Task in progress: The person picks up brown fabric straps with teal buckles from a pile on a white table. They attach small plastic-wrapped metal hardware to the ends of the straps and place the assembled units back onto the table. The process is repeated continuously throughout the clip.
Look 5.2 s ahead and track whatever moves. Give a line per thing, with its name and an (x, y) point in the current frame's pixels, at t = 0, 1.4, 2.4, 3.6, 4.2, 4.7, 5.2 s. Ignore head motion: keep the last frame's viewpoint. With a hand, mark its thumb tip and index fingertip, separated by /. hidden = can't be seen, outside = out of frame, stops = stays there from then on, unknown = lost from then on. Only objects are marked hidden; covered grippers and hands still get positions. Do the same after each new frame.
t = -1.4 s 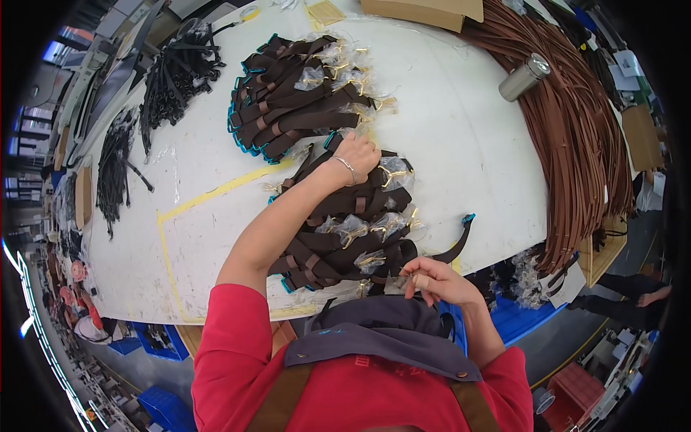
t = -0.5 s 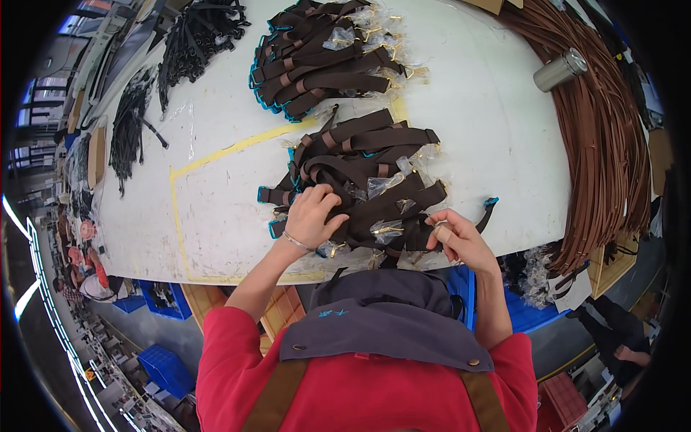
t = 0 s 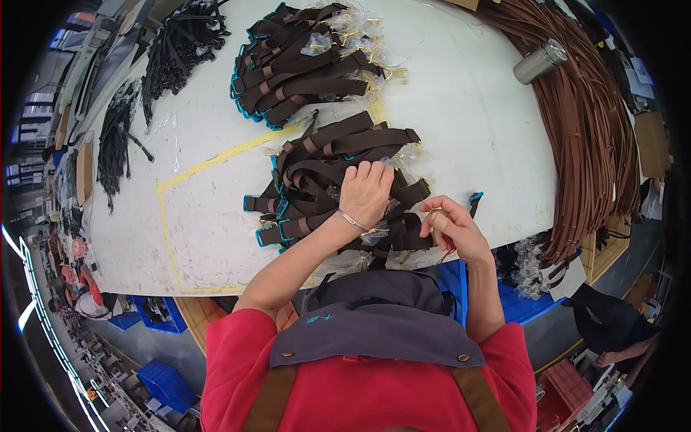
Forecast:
red-handled thread snips: (438, 221) (351, 183) (345, 204) (323, 212) (376, 213) (325, 201) (369, 212)
bunch of brown straps with teal buckles: (362, 186) (317, 169) (184, 266) (304, 152) (297, 154) (187, 236) (325, 192)
left hand: (383, 197)/(388, 171) (320, 159)/(318, 163) (165, 254)/(171, 233) (307, 143)/(320, 132) (302, 152)/(304, 139) (197, 230)/(197, 215) (313, 195)/(318, 169)
right hand: (432, 214)/(422, 211) (343, 189)/(348, 176) (341, 214)/(351, 200) (311, 182)/(315, 195) (365, 195)/(354, 198) (310, 207)/(319, 211) (353, 193)/(354, 205)

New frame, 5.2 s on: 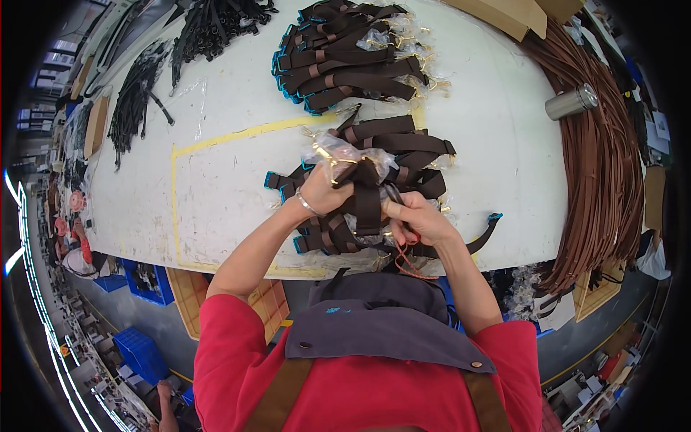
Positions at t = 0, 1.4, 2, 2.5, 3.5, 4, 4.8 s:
red-handled thread snips: (403, 214) (439, 204) (472, 174) (398, 158) (403, 170) (420, 177) (452, 198)
bunch of brown straps with teal buckles: (362, 186) (367, 130) (371, 129) (333, 143) (314, 168) (318, 173) (320, 56)
left hand: (349, 187)/(358, 162) (374, 119)/(364, 114) (381, 143)/(379, 125) (323, 110)/(338, 121) (298, 143)/(320, 136) (302, 150)/(323, 154) (359, 55)/(349, 27)
right hand: (391, 192)/(389, 204) (428, 198)/(421, 209) (473, 152)/(450, 162) (395, 155)/(384, 165) (401, 177)/(390, 162) (408, 160)/(393, 163) (443, 200)/(438, 186)

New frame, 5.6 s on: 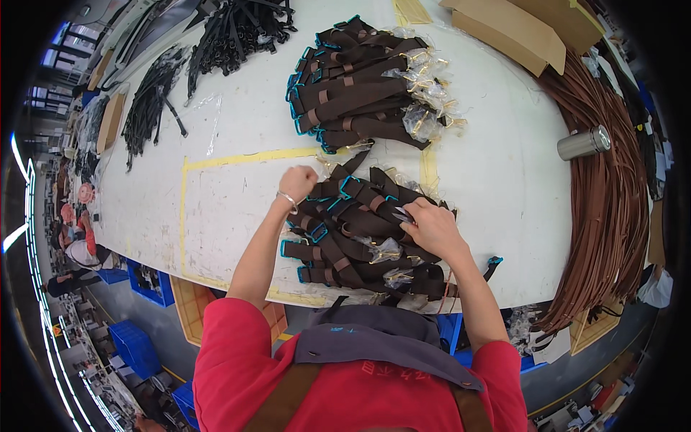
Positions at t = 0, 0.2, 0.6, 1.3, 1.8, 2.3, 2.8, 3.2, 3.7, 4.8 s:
red-handled thread snips: (406, 216) (406, 235) (407, 241) (414, 247) (415, 252) (400, 233) (382, 260) (365, 265) (346, 284) (431, 241)
bunch of brown straps with teal buckles: (345, 170) (345, 171) (345, 175) (360, 178) (360, 209) (371, 228) (340, 246) (336, 264) (317, 275) (249, 290)
left hand: (321, 179)/(316, 183) (339, 174)/(326, 174) (345, 165)/(329, 168) (370, 168)/(365, 176) (340, 224)/(340, 204) (363, 248)/(355, 216) (335, 207)/(350, 197) (344, 232)/(350, 218) (334, 249)/(338, 235) (181, 249)/(193, 244)
right hand: (407, 224)/(411, 213) (410, 240)/(405, 227) (415, 248)/(406, 234) (422, 255)/(412, 243) (420, 259)/(412, 247) (394, 186)/(366, 215) (383, 259)/(367, 257) (365, 278)/(353, 263) (354, 294)/(340, 281) (417, 236)/(419, 248)

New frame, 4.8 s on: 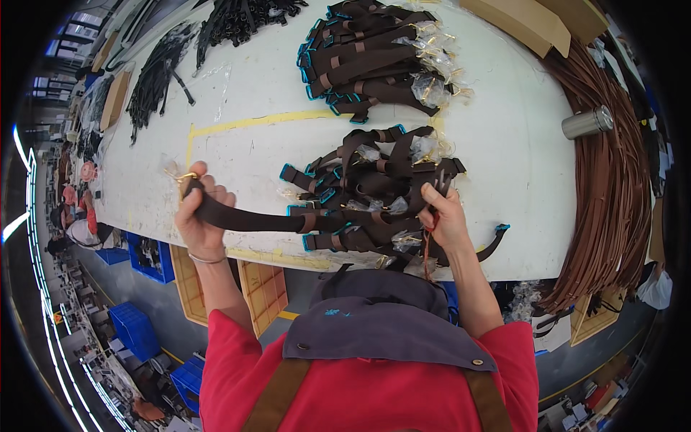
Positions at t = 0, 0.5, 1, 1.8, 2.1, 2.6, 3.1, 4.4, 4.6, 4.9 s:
red-handled thread snips: (439, 192) (340, 234) (367, 223) (398, 177) (326, 179) (329, 225) (419, 200) (398, 215) (403, 209) (419, 214)
bunch of brown straps with teal buckles: (254, 220) (332, 232) (261, 205) (260, 189) (250, 216) (284, 217) (322, 205) (348, 235) (355, 247) (325, 241)
left hand: (184, 188)/(197, 185) (327, 210)/(344, 210) (287, 227)/(286, 193) (254, 207)/(234, 199) (269, 206)/(254, 195) (235, 185)/(272, 190) (337, 177)/(328, 184) (368, 236)/(362, 218) (374, 248)/(364, 226) (331, 227)/(340, 216)
right hand: (425, 186)/(427, 199) (335, 237)/(341, 226) (368, 227)/(370, 219) (396, 161)/(377, 176) (315, 159)/(301, 184) (324, 234)/(323, 213) (407, 189)/(408, 190) (389, 218)/(385, 207) (389, 214)/(383, 208) (414, 188)/(392, 201)

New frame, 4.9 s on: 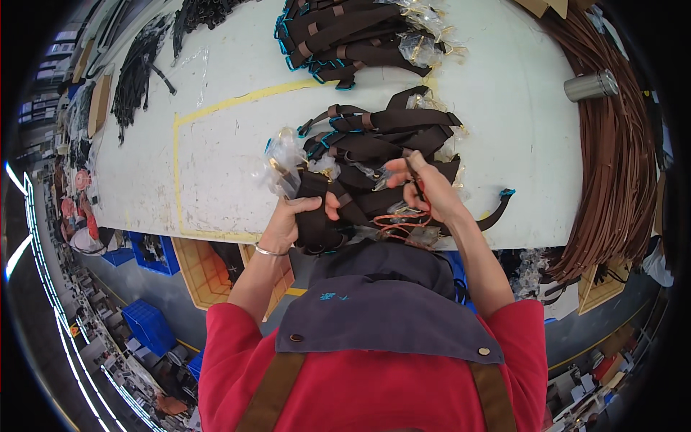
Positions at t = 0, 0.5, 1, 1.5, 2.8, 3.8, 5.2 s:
red-handled thread snips: (417, 181) (402, 238) (463, 241) (409, 207) (487, 257) (432, 134) (427, 135)
bunch of brown straps with teal buckles: (316, 218) (258, 211) (355, 221) (330, 192) (390, 37) (392, 19) (392, 19)
bunch of brown straps with teal buckles: hidden hidden hidden hidden (408, 119) (382, 91) (381, 103)
left hand: (322, 202)/(331, 189) (277, 214)/(275, 193) (369, 227)/(376, 216) (300, 178)/(317, 164) (415, 82)/(410, 69) (399, 67)/(396, 72) (394, 102)/(382, 94)
right hand: (409, 154)/(387, 169) (404, 238)/(397, 248) (463, 225)/(445, 233) (395, 197)/(385, 208) (487, 256)/(477, 250) (425, 115)/(411, 126) (426, 134)/(414, 132)

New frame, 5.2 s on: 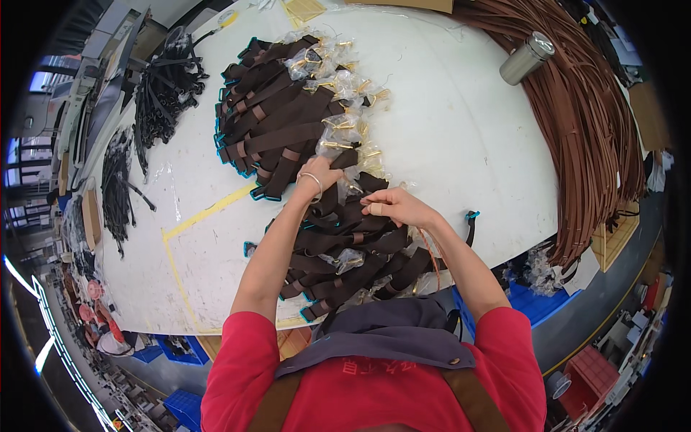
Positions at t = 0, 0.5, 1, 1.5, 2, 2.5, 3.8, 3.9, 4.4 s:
red-handled thread snips: (375, 201) (369, 204) (372, 214) (395, 220) (413, 185) (378, 233) (363, 183) (360, 184) (329, 181)
bunch of brown straps with teal buckles: (329, 178) (278, 176) (252, 174) (296, 181) (326, 195) (280, 182) (277, 187) (277, 186) (284, 199)
left hand: (339, 174)/(328, 169) (295, 181)/(312, 162) (268, 173)/(266, 153) (308, 178)/(306, 177) (331, 209)/(334, 201) (294, 183)/(294, 182) (290, 181)/(297, 194) (290, 181)/(296, 193) (273, 180)/(284, 192)
right hand: (371, 203)/(364, 200) (346, 188)/(338, 199) (368, 216)/(357, 216) (392, 216)/(381, 216) (409, 163)/(388, 169) (354, 223)/(346, 234) (362, 191)/(372, 182) (361, 189)/(367, 182) (330, 186)/(340, 177)

